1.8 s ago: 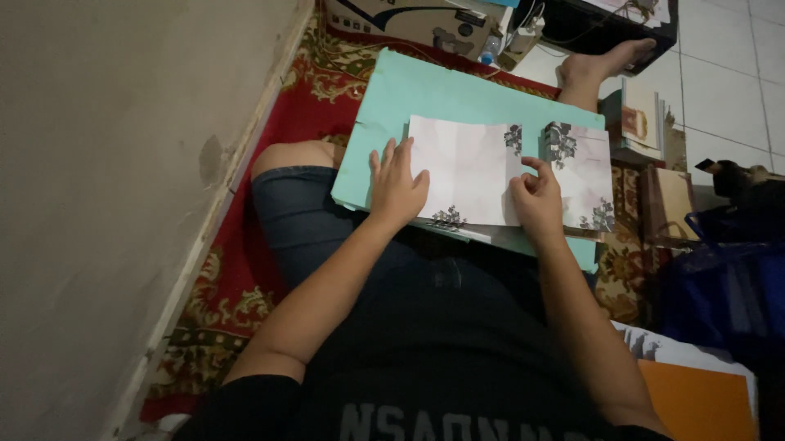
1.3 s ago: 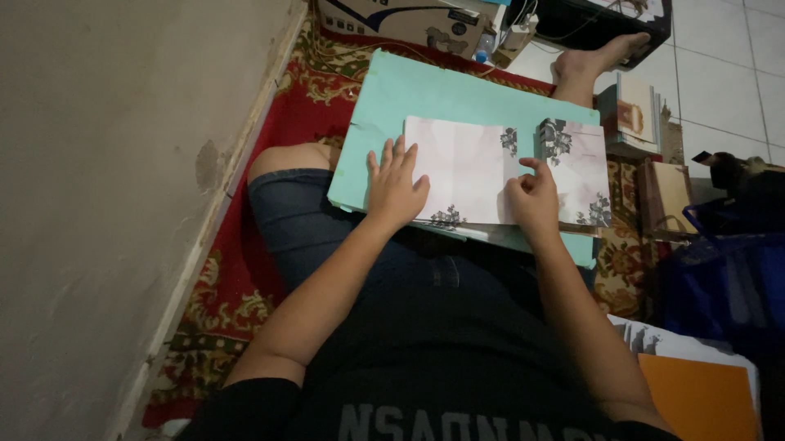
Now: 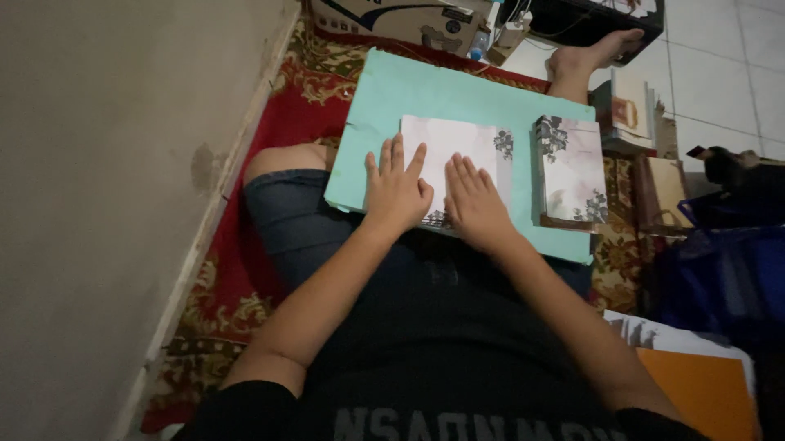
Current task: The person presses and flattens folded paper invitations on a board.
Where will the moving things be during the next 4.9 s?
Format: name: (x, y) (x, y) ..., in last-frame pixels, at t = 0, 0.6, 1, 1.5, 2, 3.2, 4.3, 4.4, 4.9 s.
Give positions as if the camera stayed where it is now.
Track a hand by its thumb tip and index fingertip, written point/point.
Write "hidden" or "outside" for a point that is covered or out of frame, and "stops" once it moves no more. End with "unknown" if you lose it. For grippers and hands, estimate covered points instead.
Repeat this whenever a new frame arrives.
left hand: (422, 184)/(423, 146) (422, 183)/(419, 145) (422, 184)/(419, 146) (423, 185)/(418, 146) (426, 184)/(416, 146) (453, 162)/(452, 135) (439, 175)/(440, 143) stops
right hand: (446, 197)/(447, 167) (445, 183)/(446, 151) (446, 166)/(443, 136) (448, 198)/(440, 166) (444, 198)/(442, 165) (460, 181)/(471, 149) (444, 200)/(445, 165) (444, 199)/(445, 166) (445, 205)/(438, 168)

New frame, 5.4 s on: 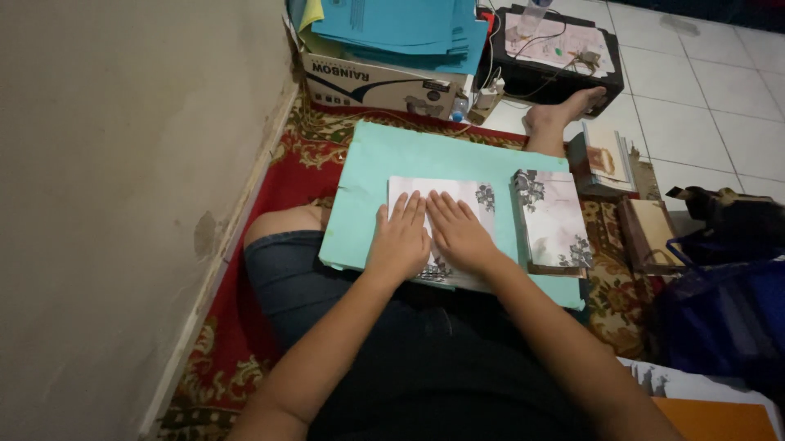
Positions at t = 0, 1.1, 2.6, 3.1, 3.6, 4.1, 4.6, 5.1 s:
right hand: (433, 230)/(425, 202) (435, 222)/(426, 193) (449, 239)/(451, 209) (431, 220)/(425, 193) (438, 234)/(430, 204) (438, 256)/(431, 225) (435, 237)/(432, 208) (429, 222)/(427, 194)

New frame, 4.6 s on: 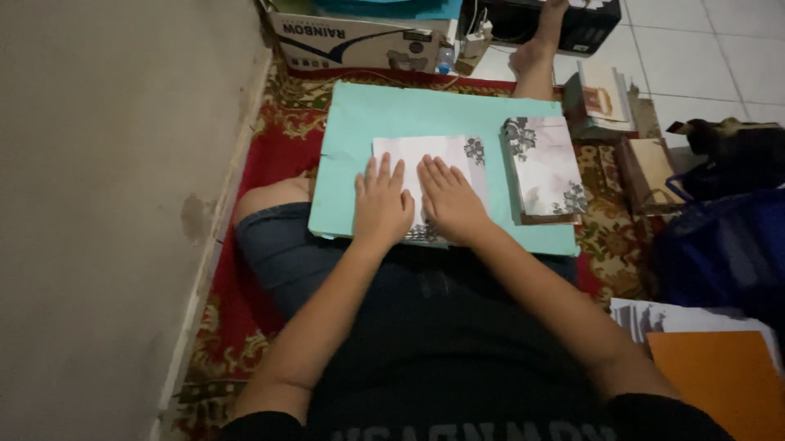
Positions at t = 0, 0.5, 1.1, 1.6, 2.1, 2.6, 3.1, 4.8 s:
mint green board: (445, 168) (445, 168) (445, 168) (440, 167) (448, 164) (470, 93) (527, 44) (483, 96)
left hand: (406, 192)/(401, 162) (406, 196)/(403, 165) (406, 189)/(396, 164) (332, 171)/(326, 171) (340, 175)/(338, 173) (324, 122)/(329, 113) (369, 88)/(361, 86) (387, 100)/(382, 106)
right hand: (423, 197)/(418, 167) (416, 182)/(412, 153) (454, 230)/(444, 206) (586, 177)/(566, 186) (608, 169)/(586, 186) (718, 98)/(687, 98) (780, 54)/(720, 44) (619, 120)/(596, 127)

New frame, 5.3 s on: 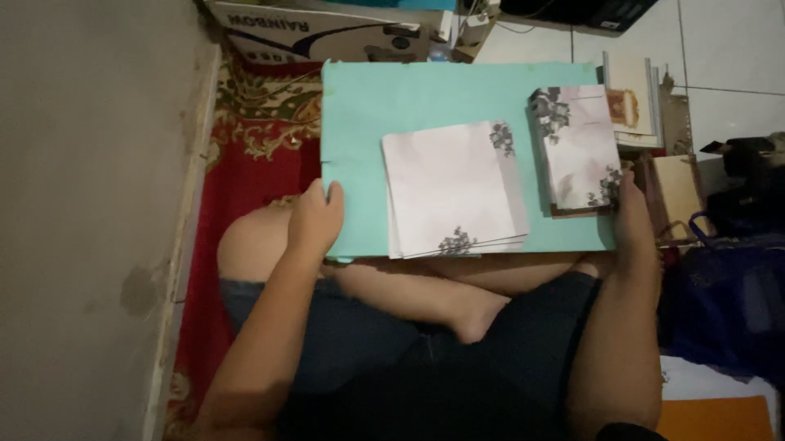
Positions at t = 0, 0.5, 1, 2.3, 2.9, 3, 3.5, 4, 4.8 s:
mint green board: (466, 157) (471, 153) (472, 153) (466, 151) (461, 172) stops
left hand: (336, 180)/(331, 206) (344, 168)/(333, 181) (333, 152)/(346, 171) (328, 144)/(333, 158) (334, 189)/(332, 199) (335, 191)/(321, 189) (409, 220)/(392, 189) (408, 221)/(394, 189) (403, 216)/(390, 189)
right hand: (631, 169)/(608, 170) (613, 167)/(607, 164) (604, 162)/(604, 153) (590, 188)/(594, 189) (604, 185)/(616, 178) (627, 182)/(636, 176) (490, 230)/(511, 207) (535, 190)/(558, 177) (548, 190)/(553, 187)

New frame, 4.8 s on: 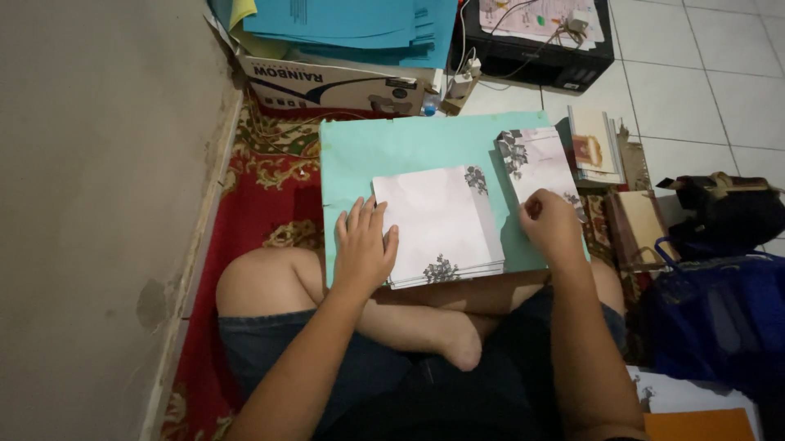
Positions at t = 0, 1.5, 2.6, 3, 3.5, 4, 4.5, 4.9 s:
floral paper invitation: (540, 176) (541, 177) (437, 226) stops
left hand: (396, 228)/(385, 206) (398, 229)/(386, 206) (374, 220)/(371, 195) (407, 236)/(383, 201) (408, 237)/(385, 201) (426, 222)/(414, 192) stops
right hand: (524, 211)/(528, 209) (518, 215)/(525, 186) (497, 227)/(495, 202) (500, 226)/(498, 203) (463, 240)/(460, 222) (434, 254)/(428, 218) (434, 242)/(424, 210) (434, 215)/(424, 185)

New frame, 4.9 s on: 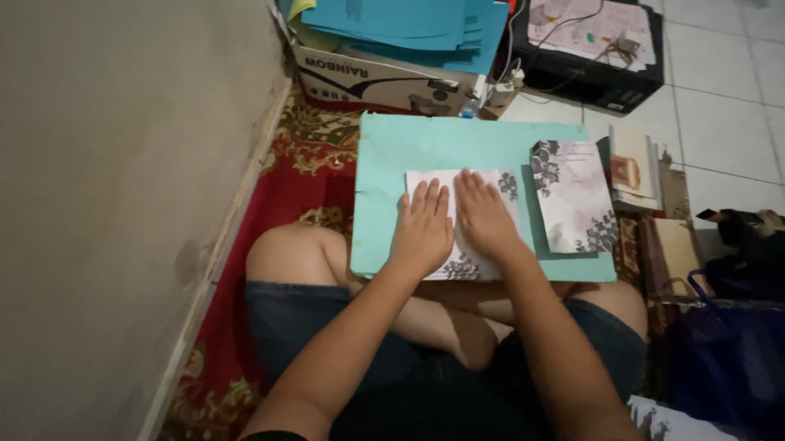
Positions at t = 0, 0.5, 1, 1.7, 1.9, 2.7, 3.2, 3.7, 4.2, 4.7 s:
left hand: (448, 222)/(444, 190) (449, 221)/(445, 190) (462, 203)/(457, 175) (450, 223)/(447, 192) (450, 227)/(446, 195) (446, 227)/(445, 195) (445, 231)/(446, 196) (445, 227)/(447, 195) (446, 229)/(446, 195) (461, 218)/(451, 185)
right hand: (460, 215)/(453, 184) (474, 221)/(471, 192) (483, 208)/(484, 179) (471, 224)/(483, 198) (454, 254)/(459, 221) (456, 234)/(455, 204) (464, 253)/(446, 216) (461, 232)/(448, 201) (453, 200)/(451, 173) (477, 214)/(475, 188)

